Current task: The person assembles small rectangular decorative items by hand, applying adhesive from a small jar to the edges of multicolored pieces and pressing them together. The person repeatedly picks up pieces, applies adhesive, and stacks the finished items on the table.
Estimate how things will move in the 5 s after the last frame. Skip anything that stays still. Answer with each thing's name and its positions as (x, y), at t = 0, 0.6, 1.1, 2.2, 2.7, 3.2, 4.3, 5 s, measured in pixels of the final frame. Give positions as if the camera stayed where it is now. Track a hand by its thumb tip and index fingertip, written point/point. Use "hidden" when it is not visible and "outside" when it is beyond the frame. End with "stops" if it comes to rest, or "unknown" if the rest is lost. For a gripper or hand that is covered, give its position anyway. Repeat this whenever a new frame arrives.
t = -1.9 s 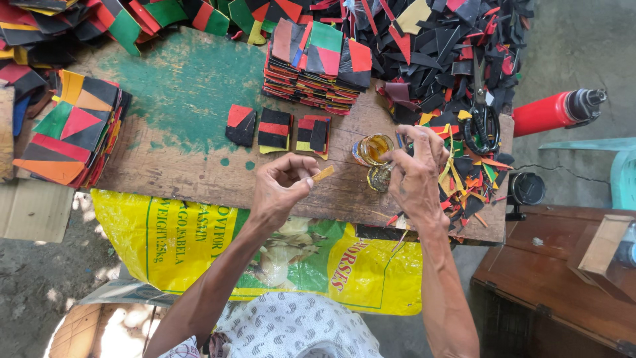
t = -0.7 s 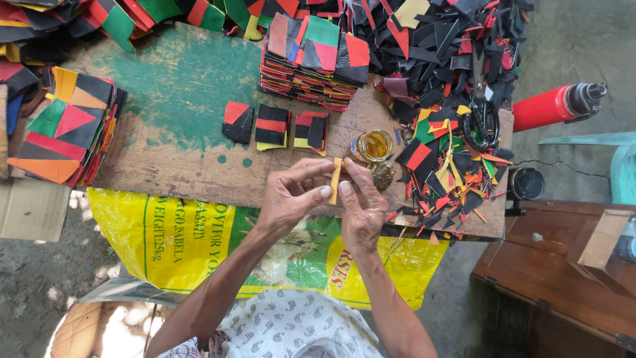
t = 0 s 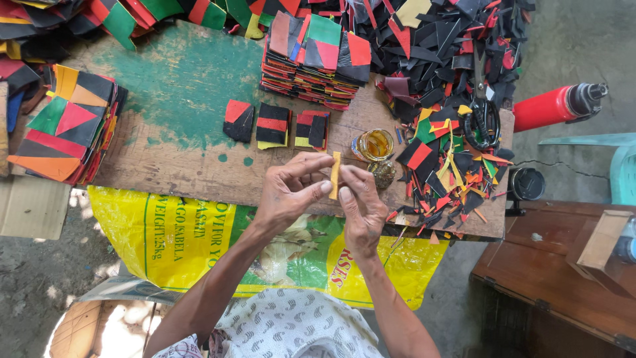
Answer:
narrow yellow strip: (335, 175) (328, 167) (315, 157) (247, 118) (251, 121) stops
green, red and black patchwork rectangle with yellow on its reverse: (322, 42) (322, 42) (322, 42) (322, 42) (322, 42) (322, 38) (310, 137) (332, 174)
left hand: (329, 188)/(332, 160) (323, 179)/(323, 151) (311, 168)/(307, 142) (235, 126)/(254, 92) (244, 102)/(244, 83) (319, 59)/outside (304, 137)/(321, 120) (332, 186)/(334, 162)
right hand: (343, 191)/(341, 170) (348, 204)/(336, 177) (338, 211)/(323, 192) (399, 158)/(386, 153) (401, 157)/(390, 153) (402, 156)/(390, 152) (376, 167)/(375, 149) (351, 184)/(353, 161)

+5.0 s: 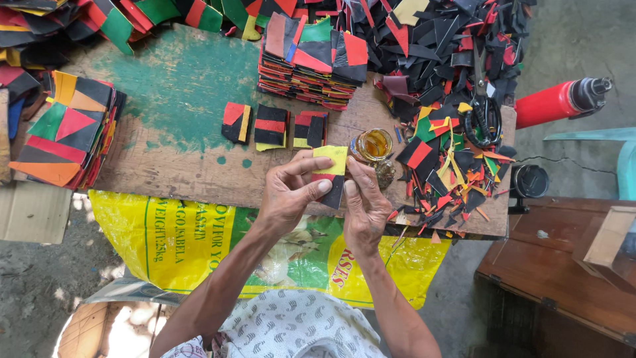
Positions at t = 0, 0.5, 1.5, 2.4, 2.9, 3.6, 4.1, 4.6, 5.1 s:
green, red and black patchwork rectangle with yellow on its reverse: (329, 175) (328, 171) (319, 163) (309, 171) (303, 169) (321, 175) (287, 169) (327, 183) (329, 185)
left hand: (328, 187)/(330, 163) (331, 189)/(330, 159) (329, 179)/(323, 150) (311, 180)/(293, 145) (306, 176)/(301, 154) (320, 179)/(316, 157) (278, 184)/(304, 160) (326, 192)/(330, 168) (331, 194)/(333, 167)
right hand: (348, 185)/(349, 162) (348, 190)/(348, 166) (353, 210)/(340, 196) (397, 175)/(376, 147) (398, 172)/(379, 152) (402, 169)/(383, 159) (402, 164)/(387, 156) (350, 191)/(356, 163) (349, 197)/(351, 170)

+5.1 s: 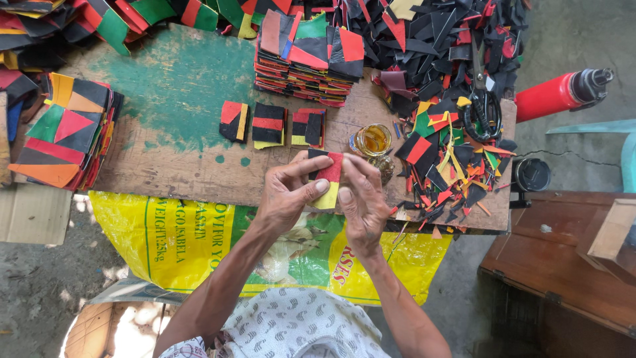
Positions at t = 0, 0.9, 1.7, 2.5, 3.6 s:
green, red and black patchwork rectangle with yellow on its reverse: (324, 179) (315, 169) (320, 178) (228, 117) (226, 118)
left hand: (326, 187)/(328, 161) (320, 174)/(318, 149) (325, 186)/(326, 161) (231, 121)/(228, 100) (218, 100)/(212, 88)
right hand: (344, 190)/(345, 163) (336, 206)/(333, 190) (340, 199)/(342, 160) (352, 200)/(347, 178) (392, 165)/(368, 138)

